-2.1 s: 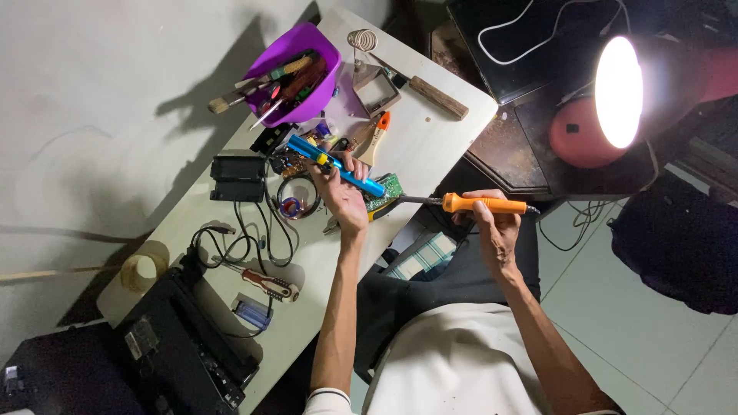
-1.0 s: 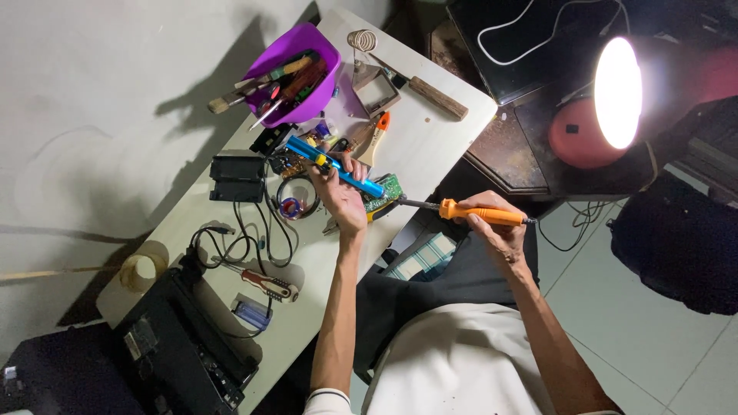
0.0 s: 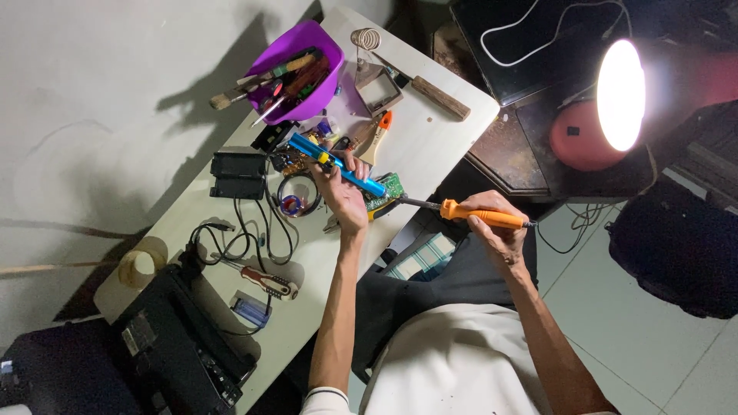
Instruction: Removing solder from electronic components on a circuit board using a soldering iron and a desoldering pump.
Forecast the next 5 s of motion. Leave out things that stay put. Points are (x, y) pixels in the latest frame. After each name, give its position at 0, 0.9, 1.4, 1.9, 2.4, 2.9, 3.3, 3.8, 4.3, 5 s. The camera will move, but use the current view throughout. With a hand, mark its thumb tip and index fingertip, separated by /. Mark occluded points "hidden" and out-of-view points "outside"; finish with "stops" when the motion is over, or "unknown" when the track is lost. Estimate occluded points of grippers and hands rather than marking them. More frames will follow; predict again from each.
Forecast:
orange soldering iron: (467, 212) (466, 213) (466, 214) (465, 214) (467, 214) (466, 215) (462, 216) (481, 204) stops
blue desoldering pump: (338, 166) (337, 166) (338, 167) (340, 167) (343, 168) (346, 168) (354, 174) (315, 192) (322, 195) (350, 190)
left hand: (334, 168)/(329, 145) (335, 169)/(330, 146) (336, 170)/(330, 148) (341, 172)/(330, 147) (348, 172)/(337, 148) (349, 174)/(344, 153) (351, 171)/(356, 156) (261, 188)/(315, 207) (290, 186)/(312, 176) (382, 200)/(355, 195)
right hand: (466, 216)/(463, 207) (466, 216)/(463, 208) (464, 219)/(462, 212) (466, 219)/(462, 210) (465, 219)/(462, 211) (465, 219)/(461, 212) (461, 221)/(458, 213) (494, 204)/(485, 197) (498, 206)/(488, 194) (502, 203)/(491, 192)

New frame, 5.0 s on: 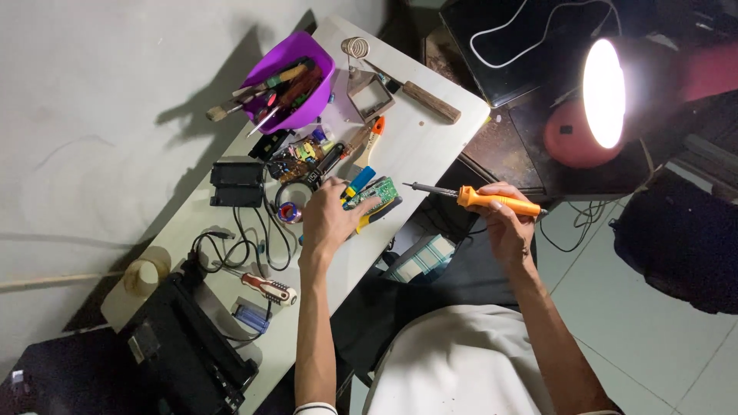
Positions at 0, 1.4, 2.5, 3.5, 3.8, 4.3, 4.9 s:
orange soldering iron: (480, 199) (478, 195) (465, 205) stops
blue desoldering pump: (346, 193) (326, 162) (347, 146) stops
left hand: (378, 202)/(351, 198) (329, 158)/(334, 139) (357, 155)/(350, 135) stops
right hand: (497, 202)/(486, 192) (490, 201)/(488, 189) (463, 208)/(472, 195) stops

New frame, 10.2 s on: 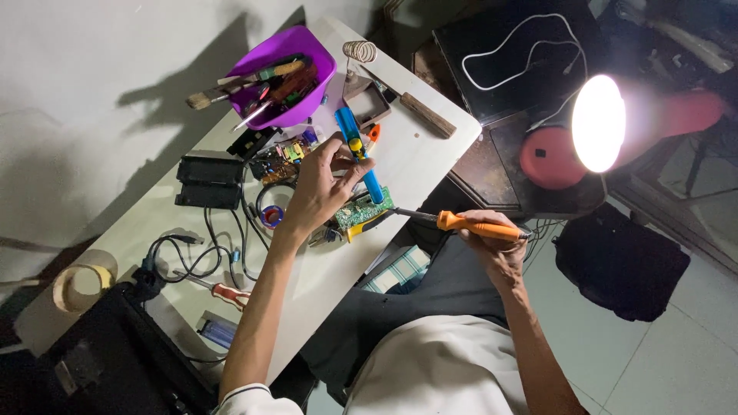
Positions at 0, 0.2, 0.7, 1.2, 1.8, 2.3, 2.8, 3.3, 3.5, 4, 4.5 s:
blue desoldering pump: (360, 156) (360, 155) (361, 156) (361, 156) (363, 158) (364, 158) (367, 160) (368, 161) (370, 161) (370, 162) (335, 153)
left hand: (367, 167)/(358, 149) (369, 167)/(358, 149) (371, 168)/(362, 148) (373, 166)/(362, 151) (376, 169)/(363, 155) (380, 168)/(364, 156) (381, 168)/(367, 156) (379, 171)/(366, 154) (377, 173)/(370, 153) (376, 172)/(368, 151) (339, 151)/(342, 132)

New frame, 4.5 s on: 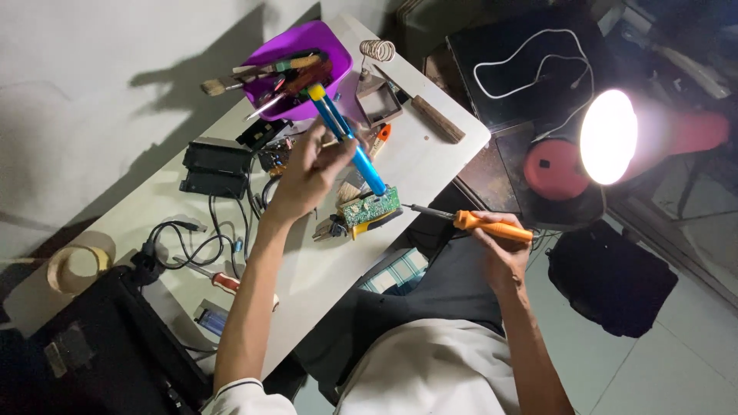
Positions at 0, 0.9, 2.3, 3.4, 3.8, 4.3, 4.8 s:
orange soldering iron: (475, 222) (480, 220) (470, 232) (414, 246) (413, 243) (448, 234) (471, 224)
blue desoldering pump: (352, 148) (326, 164) (356, 187) (361, 187) (361, 184) (340, 153) (368, 145)
left hand: (356, 146)/(359, 127) (279, 123)/(317, 177) (367, 192)/(356, 200) (375, 192)/(359, 201) (373, 197)/(356, 205) (350, 154)/(351, 143) (375, 153)/(374, 130)
right hand: (475, 229)/(488, 220) (484, 228)/(495, 216) (478, 231)/(479, 222) (414, 244)/(408, 228) (416, 240)/(408, 226) (455, 231)/(450, 222) (480, 227)/(477, 216)

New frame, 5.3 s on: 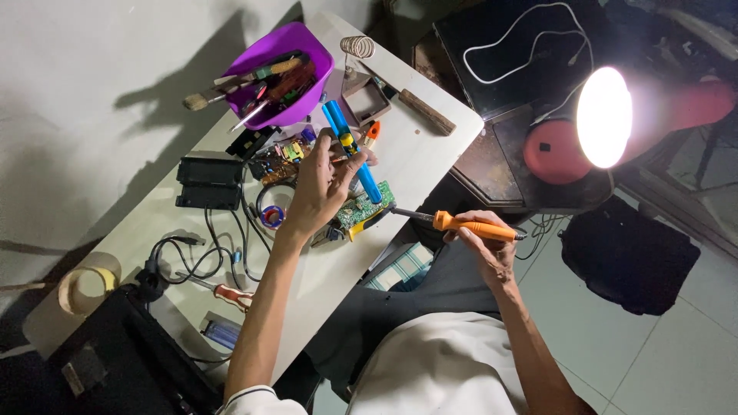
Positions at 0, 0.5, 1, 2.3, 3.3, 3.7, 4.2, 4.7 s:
orange soldering iron: (457, 224) (455, 224) (454, 225) (454, 226) (453, 229) (471, 226) stops
blue desoldering pump: (352, 151) (351, 152) (352, 153) (357, 157) (364, 164) (333, 158) (331, 179) (319, 174)
left hand: (359, 160)/(352, 140) (359, 160)/(353, 142) (362, 161)/(355, 143) (371, 166)/(362, 146) (372, 170)/(367, 152) (297, 141)/(344, 153) (285, 137)/(323, 191) (291, 149)/(322, 154)
right hand: (452, 226)/(455, 215) (448, 227)/(452, 216) (449, 229)/(451, 219) (448, 232)/(451, 223) (449, 233)/(450, 225) (482, 229)/(476, 218) stops

